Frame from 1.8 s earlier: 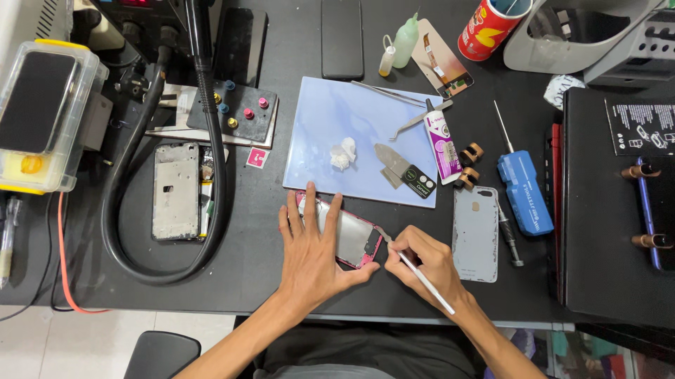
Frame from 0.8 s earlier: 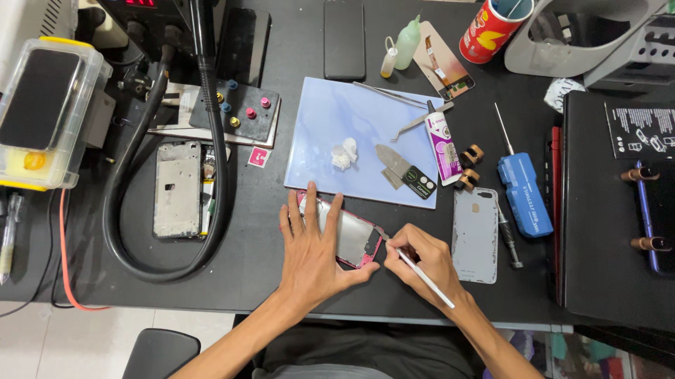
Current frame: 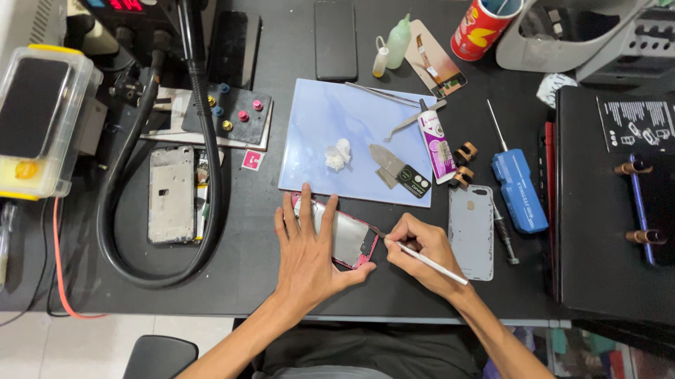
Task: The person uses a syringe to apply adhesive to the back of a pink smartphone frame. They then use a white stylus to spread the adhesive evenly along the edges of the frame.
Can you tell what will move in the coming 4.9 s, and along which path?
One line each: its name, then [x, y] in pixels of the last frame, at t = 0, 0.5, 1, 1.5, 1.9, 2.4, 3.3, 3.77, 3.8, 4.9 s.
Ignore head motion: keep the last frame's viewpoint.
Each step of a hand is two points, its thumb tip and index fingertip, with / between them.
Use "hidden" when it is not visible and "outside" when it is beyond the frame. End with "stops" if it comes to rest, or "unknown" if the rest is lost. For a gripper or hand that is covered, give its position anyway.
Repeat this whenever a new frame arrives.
pink smartphone frame: [331, 231] [331, 231] [331, 231] [331, 231] [331, 230] [327, 232] [326, 234] [327, 232] [327, 233] [346, 214]
white-silver stylus tool with blade tip: [423, 258] [421, 259] [420, 258] [418, 258] [425, 253] [417, 250] [407, 280] [412, 276] [412, 276] [416, 266]
left hand: [370, 269]/[329, 196] [372, 268]/[329, 195] [370, 268]/[329, 195] [371, 268]/[330, 196] [375, 269]/[329, 195] [365, 237]/[363, 215] [354, 222]/[364, 213] [359, 204]/[357, 203] [355, 203]/[357, 202] [318, 202]/[327, 188]
right hand: [386, 246]/[395, 245] [385, 246]/[394, 245] [386, 246]/[393, 244] [385, 242]/[391, 242] [389, 239]/[394, 234] [393, 232]/[391, 226] [378, 276]/[387, 266] [384, 266]/[391, 259] [384, 266]/[391, 258] [368, 266]/[409, 245]

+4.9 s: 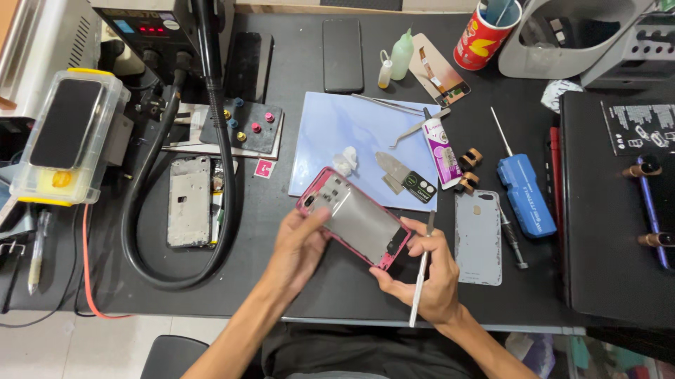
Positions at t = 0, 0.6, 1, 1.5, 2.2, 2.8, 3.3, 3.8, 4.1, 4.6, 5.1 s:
pink smartphone frame: [353, 219] [345, 233] [350, 252] [338, 215] stops
white-silver stylus tool with blade tip: [422, 270] [435, 265] [422, 252] [436, 270] [417, 287] stops
left hand: [326, 208]/[335, 194] [354, 243]/[372, 202] [355, 263]/[379, 236] [346, 218]/[352, 205] [350, 225]/[355, 210] [353, 228]/[356, 212] [353, 226]/[357, 212] [354, 227]/[358, 211] stops
right hand: [375, 270]/[415, 249] [407, 243]/[411, 238] [387, 230]/[387, 219] [419, 245]/[416, 243] [395, 267]/[399, 259] [391, 265]/[394, 256] [394, 266]/[399, 263] stops

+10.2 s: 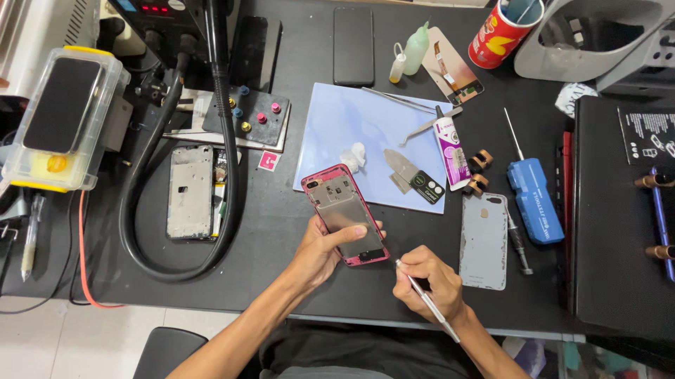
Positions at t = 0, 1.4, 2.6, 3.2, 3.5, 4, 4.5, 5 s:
white-silver stylus tool with blade tip: [423, 295] [418, 289] [417, 291] [415, 285] [430, 283] [432, 279] [428, 276] [412, 273]
left hand: [362, 232]/[367, 217] [362, 231]/[367, 215] [363, 232]/[369, 217] [360, 229]/[365, 215] [367, 233]/[369, 218] [355, 225]/[353, 205] [352, 234]/[308, 180] [359, 235]/[314, 174]
right hand: [398, 268]/[408, 266] [395, 266]/[404, 262] [394, 267]/[403, 262] [392, 265]/[401, 259] [409, 258]/[419, 253] [411, 254]/[421, 249] [404, 251]/[413, 247] [390, 257]/[393, 247]

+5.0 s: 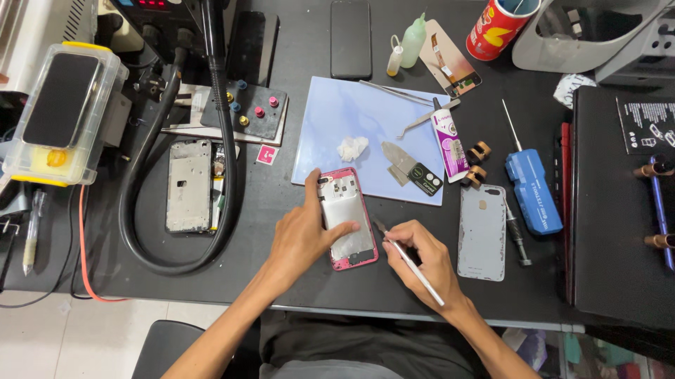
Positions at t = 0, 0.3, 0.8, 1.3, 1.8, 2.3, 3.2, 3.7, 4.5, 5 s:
left hand: [358, 228]/[313, 168] [367, 258]/[342, 180] [367, 266]/[351, 181] stops

